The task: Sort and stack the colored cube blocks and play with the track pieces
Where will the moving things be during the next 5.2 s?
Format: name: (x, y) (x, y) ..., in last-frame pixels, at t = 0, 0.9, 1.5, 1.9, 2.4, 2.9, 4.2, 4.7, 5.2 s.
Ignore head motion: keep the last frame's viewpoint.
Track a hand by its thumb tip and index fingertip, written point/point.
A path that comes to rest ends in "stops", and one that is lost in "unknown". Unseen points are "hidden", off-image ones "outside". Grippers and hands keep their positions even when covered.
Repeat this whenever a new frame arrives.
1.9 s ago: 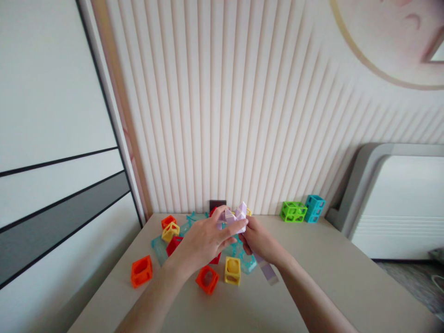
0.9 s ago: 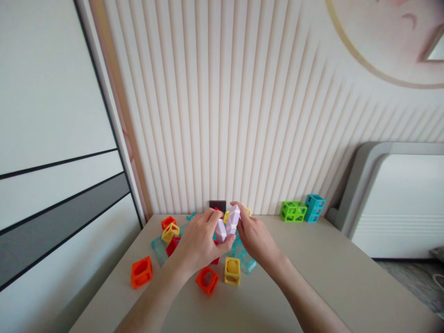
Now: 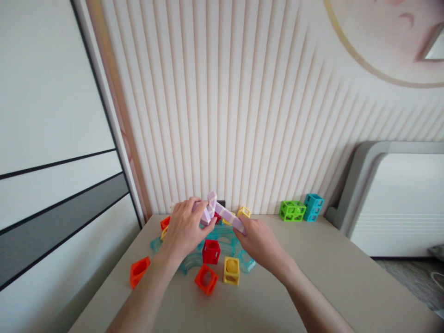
lilac twist snake puzzle: (218, 210) (224, 232) (223, 206) (221, 207) (209, 222) (205, 236) (241, 215) (242, 217) (249, 218)
yellow cube block: (232, 270) (233, 288) (243, 325) (243, 325) (243, 325) (243, 325) (248, 295) (242, 279) (240, 277)
left hand: (211, 216)/(208, 206) (211, 223)/(225, 215) (218, 213)/(218, 202) (213, 214)/(216, 203) (206, 203)/(214, 201) (200, 200)/(202, 200) (244, 302)/(248, 290) (234, 295)/(248, 258) (234, 281)/(248, 261)
right hand: (237, 229)/(237, 229) (232, 229)/(236, 244) (237, 212)/(232, 228) (241, 214)/(232, 236) (229, 226)/(228, 229) (210, 240)/(214, 222) (246, 205)/(248, 214) (254, 206)/(257, 207) (261, 212)/(265, 219)

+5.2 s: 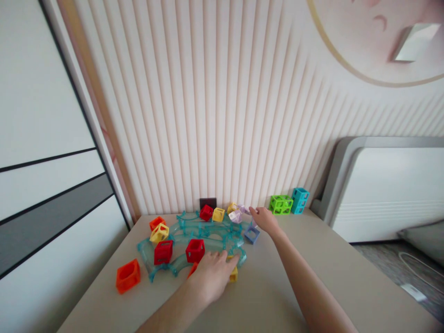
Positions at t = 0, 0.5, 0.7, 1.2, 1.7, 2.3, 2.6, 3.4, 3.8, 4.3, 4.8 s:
green cube block: (276, 202) (273, 203) (274, 203) (208, 230) (199, 246) (204, 255) (206, 266) (209, 273) (200, 263) (204, 263) (194, 233)
green cube block: (277, 207) (273, 210) (276, 207) (207, 253) (202, 269) (206, 280) (208, 295) (208, 306) (204, 305) (206, 305) (195, 266)
green cube block: (285, 201) (284, 199) (285, 198) (227, 228) (219, 240) (229, 248) (234, 259) (240, 230) (218, 230) (217, 242) (215, 254)
green cube block: (287, 206) (290, 204) (288, 201) (227, 252) (220, 265) (226, 275) (231, 288) (238, 265) (227, 256) (228, 250) (248, 257)
left hand: (224, 276)/(238, 256) (223, 272)/(238, 252) (224, 271)/(238, 258) (201, 257)/(206, 233) (204, 269)/(201, 242) (208, 281)/(209, 247) (207, 279)/(214, 257) (200, 274)/(212, 252) (196, 271)/(208, 249) (198, 271)/(214, 262) (196, 236)/(198, 220)
right hand: (251, 207)/(255, 214) (275, 207)/(275, 203) (278, 205)/(280, 204) (229, 252)/(233, 251) (227, 264)/(229, 250) (240, 261)/(235, 244) (245, 269)/(236, 254) (244, 238)/(236, 230) (218, 232)/(218, 239) (222, 228)/(224, 241) (258, 257)/(262, 259)

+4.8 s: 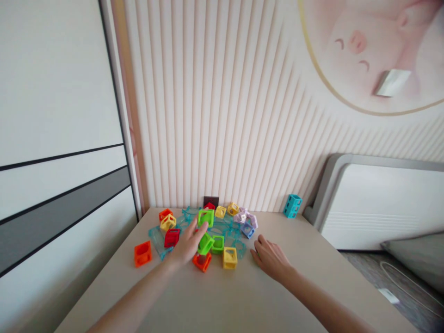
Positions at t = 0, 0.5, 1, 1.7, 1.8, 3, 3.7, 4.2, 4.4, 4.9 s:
green cube block: (205, 218) (199, 205) (195, 207) stops
green cube block: (205, 244) (197, 216) (198, 216) (198, 219) stops
green cube block: (246, 245) (260, 253) (265, 253) stops
teal cube block: (295, 200) (295, 200) (295, 198) (295, 204) (295, 206) (234, 249) (232, 251) (235, 244) (251, 229) (269, 227)
teal cube block: (292, 207) (292, 207) (293, 206) (293, 209) (293, 212) (217, 247) (216, 244) (215, 241) (213, 241) (221, 249)
teal cube block: (290, 214) (290, 214) (291, 213) (292, 215) (292, 217) (200, 248) (197, 247) (197, 247) (197, 247) (205, 256)
left hand: (206, 221)/(207, 211) (201, 206)/(197, 207) (203, 214)/(199, 209) (194, 218)/(196, 216) (195, 218)/(196, 217) (208, 251)/(207, 239) (207, 250)/(205, 243) (207, 249)/(207, 244) (207, 249)/(208, 246) (213, 260)/(215, 256)
right hand: (254, 248)/(256, 251) (252, 253)/(255, 249) (297, 204)/(293, 200) (295, 208)/(294, 200) (295, 207)/(294, 201) (224, 260)/(238, 232) (222, 261)/(229, 242) (228, 250)/(232, 238) (243, 233)/(252, 219) (267, 225)/(270, 221)

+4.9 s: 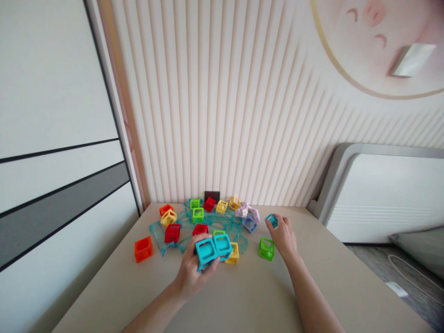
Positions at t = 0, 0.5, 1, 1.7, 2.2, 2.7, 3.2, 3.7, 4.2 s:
teal cube block: (222, 245) (223, 246) (222, 245) (238, 225) (232, 225) (234, 224) (232, 225) (232, 224) (232, 221)
teal cube block: (205, 252) (207, 252) (204, 251) (189, 231) (189, 229) (190, 226) (190, 223) (194, 231) (182, 244)
left hand: (213, 256)/(215, 252) (214, 258)/(216, 254) (214, 257)/(214, 250) (197, 233)/(196, 232) (193, 231)/(193, 231) (190, 232)/(193, 227) (189, 231)/(191, 227) (192, 235)/(193, 227) (176, 252)/(180, 241)
right hand: (269, 220)/(273, 215) (265, 227)/(267, 224) (236, 251)/(230, 231) (235, 233)/(237, 220) (232, 230)/(234, 217) (233, 229)/(232, 221) (233, 232)/(232, 218) (234, 231)/(234, 215) (235, 229)/(234, 212)

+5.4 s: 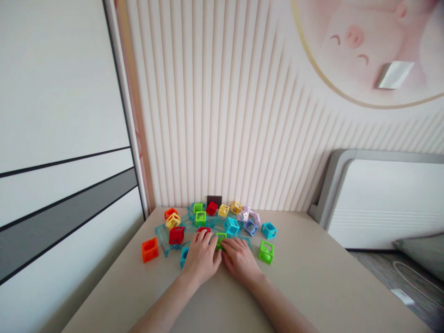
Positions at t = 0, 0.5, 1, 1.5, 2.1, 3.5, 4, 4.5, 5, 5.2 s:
left hand: (217, 248)/(218, 239) (214, 249)/(220, 237) (217, 252)/(223, 243) (221, 260)/(229, 254) (205, 244)/(211, 240) (205, 244)/(211, 245) (174, 228)/(170, 223) (178, 235)/(173, 228) (178, 234)/(175, 225) (178, 234)/(177, 225)
right hand: (224, 251)/(218, 244) (230, 255)/(217, 239) (226, 251)/(220, 240) (227, 254)/(219, 242) (236, 240)/(229, 239) (235, 241)/(229, 242) stops

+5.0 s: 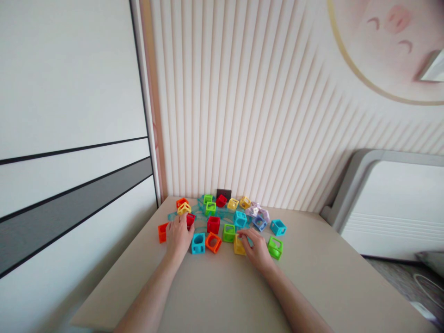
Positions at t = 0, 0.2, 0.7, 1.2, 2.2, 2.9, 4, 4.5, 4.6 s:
red cube block: (213, 225) (213, 225) (213, 225) (213, 225) (213, 225) (209, 228) (217, 217) (220, 216) (221, 215)
orange cube block: (213, 242) (213, 242) (216, 245) (217, 246) (201, 239) stops
left hand: (189, 223)/(187, 215) (189, 223)/(188, 215) (192, 223)/(194, 214) (191, 225)/(194, 219) (190, 220)/(191, 219) (191, 223)/(193, 222) (189, 223)/(193, 217) stops
right hand: (243, 235)/(237, 235) (242, 235)/(236, 236) (243, 236)/(236, 236) (241, 237)/(235, 237) (223, 234)/(218, 228) (211, 225)/(213, 230) (218, 225)/(214, 222) (216, 227)/(216, 219) (216, 228)/(217, 219)

